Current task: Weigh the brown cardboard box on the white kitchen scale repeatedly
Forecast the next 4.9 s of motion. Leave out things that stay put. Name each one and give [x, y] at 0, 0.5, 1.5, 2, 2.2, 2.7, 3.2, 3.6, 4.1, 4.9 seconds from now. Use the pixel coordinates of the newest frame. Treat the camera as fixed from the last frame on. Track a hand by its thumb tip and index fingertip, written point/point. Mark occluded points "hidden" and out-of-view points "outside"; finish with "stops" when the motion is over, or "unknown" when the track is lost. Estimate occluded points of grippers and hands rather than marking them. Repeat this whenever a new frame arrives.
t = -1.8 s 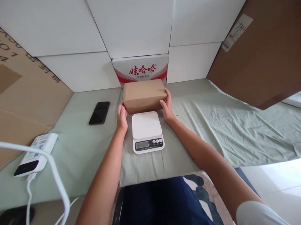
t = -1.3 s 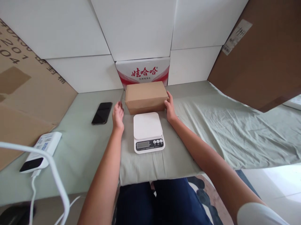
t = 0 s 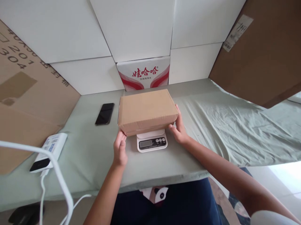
brown cardboard box: [147, 112] [147, 114] [147, 114] [148, 112] [148, 90] [146, 98] [146, 98] [146, 96] [148, 106] [148, 113]
left hand: [123, 138]/[126, 124] [122, 141]/[125, 126] [119, 141]/[119, 125] [116, 139]/[122, 122] [118, 115]/[124, 104] [122, 107]/[127, 102] [114, 108]/[121, 102] [120, 109]/[128, 103] [117, 139]/[121, 120] [117, 146]/[119, 129]
right hand: [168, 125]/[175, 105] [170, 129]/[175, 107] [173, 127]/[178, 107] [173, 124]/[178, 102] [172, 104]/[177, 86] [163, 100]/[165, 92] [166, 100]/[170, 89] [162, 102]/[167, 89] [169, 123]/[178, 103] [173, 126]/[176, 107]

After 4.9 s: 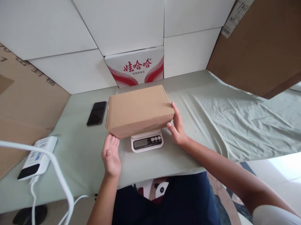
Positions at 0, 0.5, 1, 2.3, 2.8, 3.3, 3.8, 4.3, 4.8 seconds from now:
brown cardboard box: [140, 111] [139, 111] [140, 112] [139, 93] [140, 94] [139, 93] [138, 91] [137, 111] [138, 112]
left hand: [107, 149]/[111, 130] [108, 149]/[110, 130] [109, 149]/[112, 130] [114, 105]/[119, 101] unknown
right hand: [167, 124]/[170, 103] [168, 124]/[172, 102] [169, 123]/[172, 102] [158, 93]/[160, 82] [158, 94]/[160, 82] [155, 96]/[159, 83] [156, 98]/[162, 81] [162, 125]/[169, 100] [164, 124]/[167, 102]

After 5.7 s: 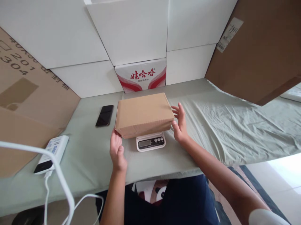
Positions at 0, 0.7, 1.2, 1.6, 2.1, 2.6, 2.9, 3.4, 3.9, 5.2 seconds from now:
left hand: [122, 144]/[114, 129] [119, 142]/[117, 128] [115, 139]/[118, 127] [116, 138]/[121, 128] [116, 138]/[121, 129] [118, 137]/[123, 132] [116, 137]/[120, 129] [115, 137]/[120, 127] [118, 137]/[121, 126] [115, 142]/[116, 125]
right hand: [173, 122]/[178, 103] [181, 113]/[179, 104] [176, 110]/[171, 111] [176, 111]/[171, 112] [175, 111]/[170, 113] [175, 110]/[170, 115] [175, 111]/[170, 115] [176, 110]/[173, 116] [176, 111]/[173, 115] [180, 109]/[174, 106]

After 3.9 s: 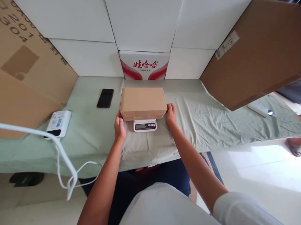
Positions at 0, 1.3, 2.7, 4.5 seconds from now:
brown cardboard box: [143, 104] [143, 104] [145, 90] [143, 88]
left hand: [120, 119]/[121, 111] [119, 122]/[119, 109] [124, 95]/[127, 94] [124, 106]/[127, 100]
right hand: [169, 105]/[166, 108] [173, 104]/[168, 101] [159, 93]/[160, 86] [158, 103]/[165, 88]

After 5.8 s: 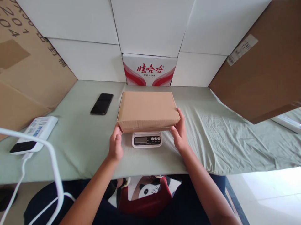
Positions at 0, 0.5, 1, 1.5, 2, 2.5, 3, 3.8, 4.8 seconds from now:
brown cardboard box: [148, 111] [148, 112] [148, 112] [148, 112] [148, 112] [148, 106] [146, 92] [147, 95] [151, 109]
left hand: [117, 134]/[124, 121] [117, 134]/[123, 120] [117, 135]/[123, 120] [117, 135]/[122, 119] [115, 134]/[119, 117] [113, 126]/[121, 113] [122, 100]/[127, 98] [122, 99]/[127, 97] [118, 131]/[126, 121]
right hand: [171, 127]/[177, 109] [172, 127]/[179, 109] [172, 127]/[178, 109] [173, 126]/[178, 109] [173, 125]/[177, 108] [175, 120]/[179, 101] [163, 101]/[167, 90] [164, 99]/[167, 92] [170, 125]/[179, 107]

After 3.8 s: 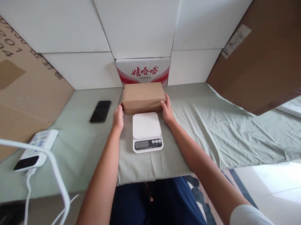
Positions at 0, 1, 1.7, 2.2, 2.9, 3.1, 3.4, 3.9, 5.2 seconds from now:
brown cardboard box: [143, 98] [148, 112] [144, 115] [145, 115] [144, 116] [145, 111] [147, 94] [146, 97] [146, 111]
left hand: [119, 105]/[125, 102] [117, 138]/[125, 126] [114, 137]/[121, 126] [114, 137]/[121, 126] [114, 140]/[120, 126] [111, 135]/[117, 120] [122, 103]/[128, 101] [122, 105]/[125, 102] [120, 135]/[125, 125]
right hand: [162, 100]/[164, 93] [170, 126]/[177, 107] [167, 128]/[173, 108] [168, 127]/[174, 108] [171, 127]/[173, 108] [172, 123]/[174, 102] [166, 100]/[170, 85] [165, 101]/[171, 89] [167, 126]/[175, 106]

